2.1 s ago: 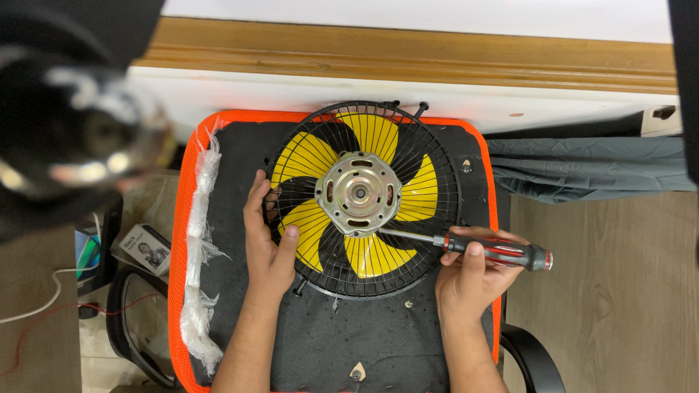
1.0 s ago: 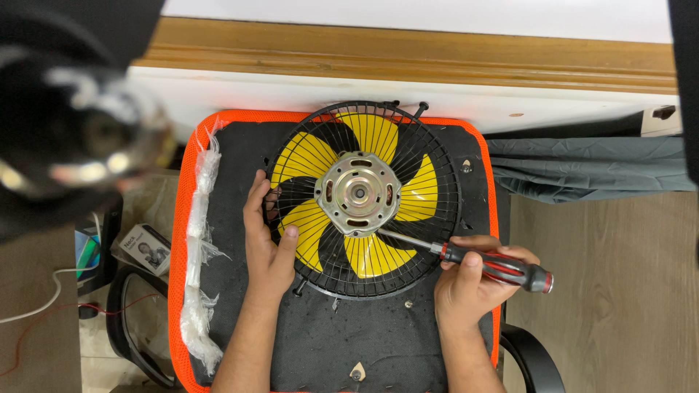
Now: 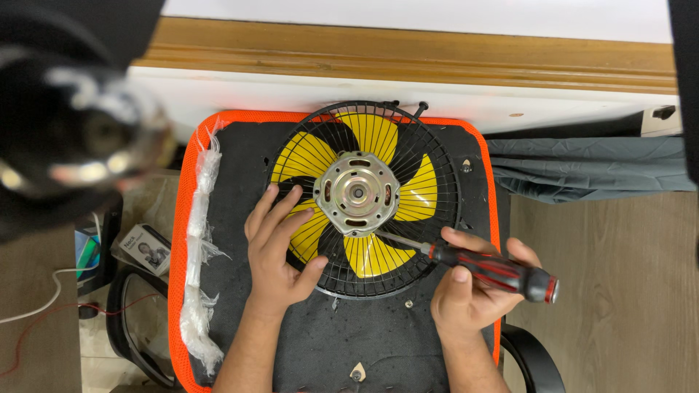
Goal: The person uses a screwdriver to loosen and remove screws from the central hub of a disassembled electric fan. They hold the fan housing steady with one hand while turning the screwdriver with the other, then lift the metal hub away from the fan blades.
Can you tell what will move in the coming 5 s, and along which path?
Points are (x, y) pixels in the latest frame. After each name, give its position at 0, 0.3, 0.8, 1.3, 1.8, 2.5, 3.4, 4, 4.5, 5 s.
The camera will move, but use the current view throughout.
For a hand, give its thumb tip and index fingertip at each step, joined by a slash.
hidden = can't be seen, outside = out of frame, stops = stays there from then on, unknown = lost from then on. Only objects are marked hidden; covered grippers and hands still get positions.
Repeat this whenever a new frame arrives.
red and black screwdriver: (481, 267) (475, 251) (453, 234) (453, 266) (461, 276) (472, 238) (470, 214) (470, 212) (474, 226) (472, 236)
left hand: (328, 253)/(308, 211) (330, 252)/(311, 212) (336, 254)/(310, 212) (334, 252)/(315, 215) (333, 251)/(317, 217) (332, 252)/(318, 217) (294, 198)/(272, 149) (352, 212)/(321, 149) (375, 212)/(337, 155) (370, 213)/(334, 158)
right hand: (458, 267)/(507, 245) (443, 239)/(490, 225) (403, 224)/(425, 202) (400, 230)/(419, 220) (415, 241)/(440, 229) (433, 234)/(456, 211) (425, 224)/(447, 183) (419, 213)/(446, 191) (437, 229)/(461, 192) (423, 221)/(448, 207)

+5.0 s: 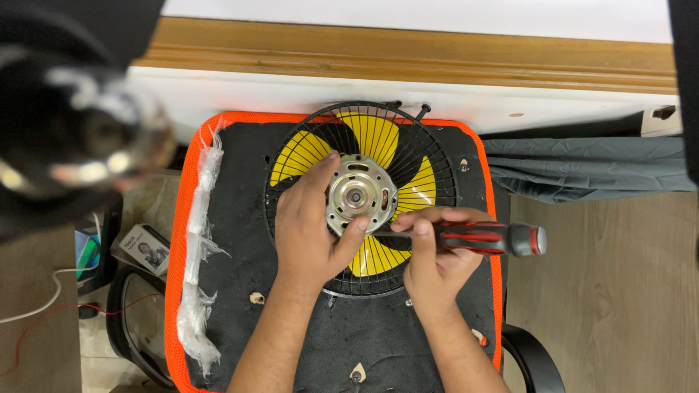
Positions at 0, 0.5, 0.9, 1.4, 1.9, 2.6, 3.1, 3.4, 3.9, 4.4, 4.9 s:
red and black screwdriver: (470, 237) (468, 238) (470, 237) (470, 231) (470, 238) (470, 238) (470, 240) (468, 220) (452, 211) (453, 229) (453, 212)
left hand: (368, 214)/(332, 159) (368, 213)/(329, 160) (366, 212)/(329, 161) (365, 212)/(329, 161) (366, 212)/(329, 161) (367, 214)/(329, 163) (372, 212)/(334, 158) (374, 222)/(331, 154) (363, 228)/(318, 155) (356, 221)/(313, 159) (358, 221)/(315, 162)
right hand: (421, 221)/(446, 208) (419, 223)/(442, 211) (427, 229)/(449, 203) (432, 230)/(456, 197) (432, 237)/(462, 203) (425, 237)/(459, 208) (415, 223)/(449, 209) (429, 228)/(454, 195) (413, 220)/(436, 189) (403, 215)/(427, 206) (408, 213)/(432, 193)

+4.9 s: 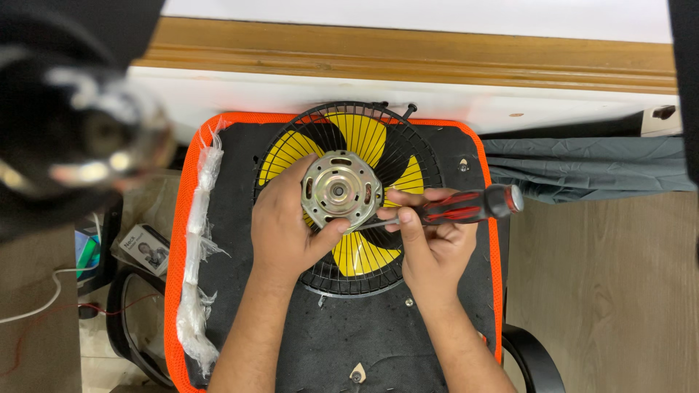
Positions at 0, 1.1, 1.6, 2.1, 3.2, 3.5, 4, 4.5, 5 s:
red and black screwdriver: (450, 210) (450, 210) (451, 214) (451, 219) stops
right hand: (404, 210)/(429, 190) (406, 216)/(434, 192) (407, 222)/(438, 189) (403, 224)/(431, 198) (394, 226)/(421, 206) (401, 230)/(421, 196) (396, 227)/(417, 206) (396, 227)/(420, 208) (402, 229)/(419, 198)

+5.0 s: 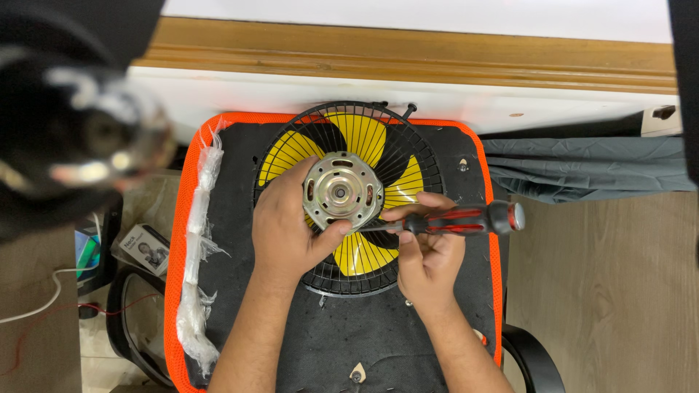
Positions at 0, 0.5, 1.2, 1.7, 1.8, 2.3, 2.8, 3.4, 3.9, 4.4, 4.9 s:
right hand: (402, 228)/(420, 198) (394, 226)/(419, 211) (395, 227)/(419, 215) (399, 226)/(420, 207) (397, 224)/(421, 208) (409, 227)/(431, 192) (409, 229)/(447, 192) (401, 229)/(436, 207) stops

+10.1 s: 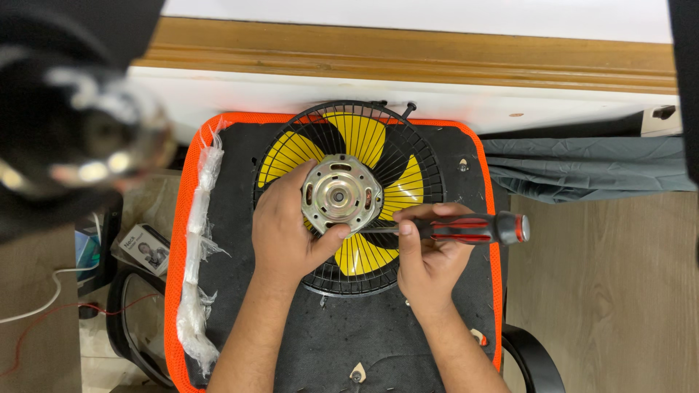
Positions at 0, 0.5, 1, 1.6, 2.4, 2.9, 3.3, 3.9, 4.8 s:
right hand: (404, 223)/(437, 206) (407, 232)/(440, 206) (405, 230)/(440, 207) (405, 231)/(440, 208) (403, 234)/(439, 206) (397, 231)/(431, 213) (412, 236)/(436, 206) (434, 227)/(449, 191) (420, 233)/(479, 222)

